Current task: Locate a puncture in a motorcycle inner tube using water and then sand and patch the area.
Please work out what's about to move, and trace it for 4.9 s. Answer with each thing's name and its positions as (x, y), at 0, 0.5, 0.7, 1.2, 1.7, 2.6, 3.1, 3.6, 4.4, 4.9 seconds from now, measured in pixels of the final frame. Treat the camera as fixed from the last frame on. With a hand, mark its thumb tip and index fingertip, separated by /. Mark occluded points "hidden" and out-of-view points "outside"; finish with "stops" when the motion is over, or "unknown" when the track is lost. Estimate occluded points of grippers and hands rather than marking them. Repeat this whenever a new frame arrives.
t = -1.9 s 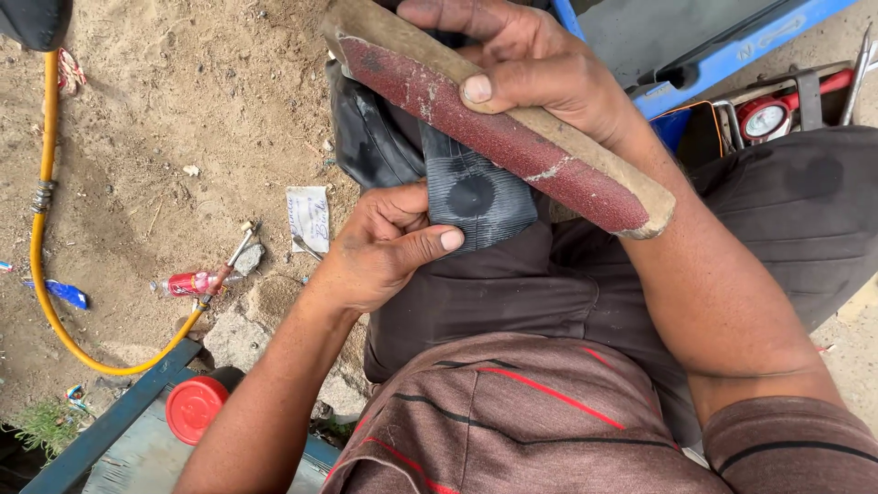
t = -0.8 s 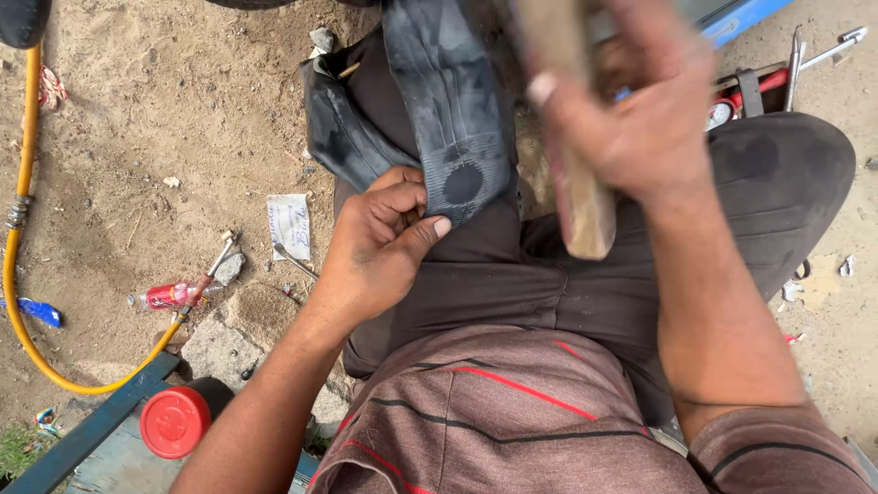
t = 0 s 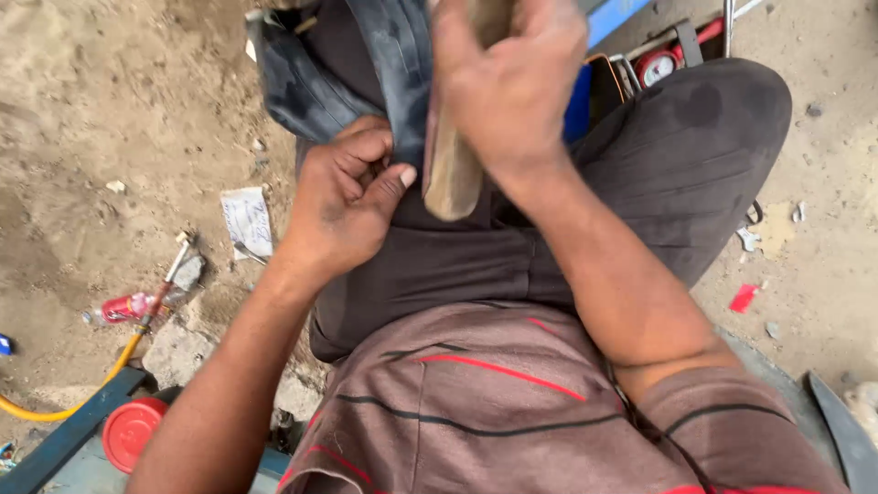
wooden sanding block with red sandpaper: (466, 75) (538, 46) (429, 108) (478, 19) (501, 61) outside (791, 164) hidden hidden hidden
black rubber inner tube: (398, 96) (424, 91) (371, 92) (409, 94) (407, 81) (383, 130) (294, 165) (221, 194) (386, 189) (386, 189)
black plastic jar: (169, 402) (169, 402) (169, 402) (169, 402) (169, 402) (169, 402) (169, 402) (169, 402) (169, 402) (217, 398)
red screw lid: (136, 435) (136, 435) (136, 435) (136, 435) (136, 435) (136, 435) (136, 435) (136, 435) (136, 435) (185, 418)
left hand: (412, 177)/(418, 169) (414, 174)/(408, 168) (412, 179)/(410, 164) (409, 175)/(403, 143) (402, 175)/(391, 136) (379, 229)/(383, 154) unknown
right hand: (452, 10)/(479, 15) outside outside outside (473, 25)/outside outside (776, 155)/(833, 99) (691, 88)/(680, 71) (647, 104)/(645, 83) (649, 100)/(652, 60)

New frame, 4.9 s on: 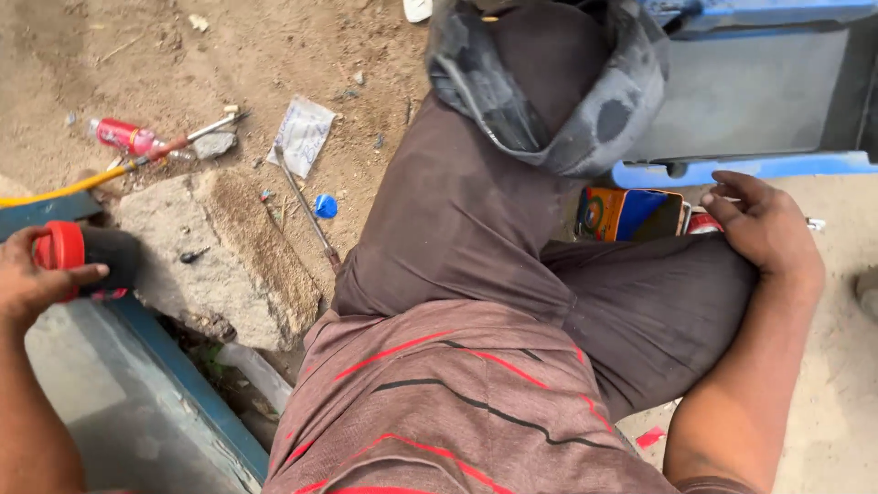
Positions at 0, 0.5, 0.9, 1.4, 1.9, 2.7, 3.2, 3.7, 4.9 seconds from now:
black plastic jar: (107, 258) (88, 261) (508, 275) hidden hidden (453, 284) (693, 259) (670, 298) (627, 305)
red screw lid: (59, 258) (35, 267) (443, 273) (509, 305) (503, 302) (517, 301) (769, 302) (753, 349) (797, 396)
left hand: (99, 275)/(36, 242) (93, 271)/(63, 262) (400, 354)/(521, 231) (503, 355)/(611, 312) (503, 354)/(603, 312) (455, 243)/(461, 209) (692, 347)/(686, 172) (673, 233)/(704, 254) (670, 236)/(678, 263)
right hand: (706, 201)/(716, 177) (708, 178)/(723, 149) outside unknown

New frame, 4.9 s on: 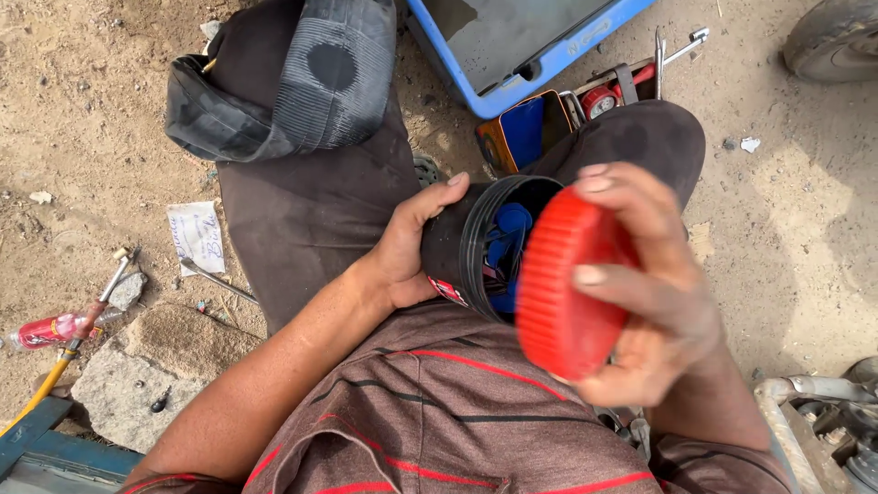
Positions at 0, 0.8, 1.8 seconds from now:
black plastic jar: (483, 247) (488, 257) (296, 334)
red screw lid: (576, 281) (546, 174) (344, 250)
left hand: (461, 174)/(519, 183) (442, 202)/(500, 202) (197, 305)/(284, 266)
right hand: (560, 354)/(592, 251) (488, 304)/(486, 282) (360, 84)/(368, 87)

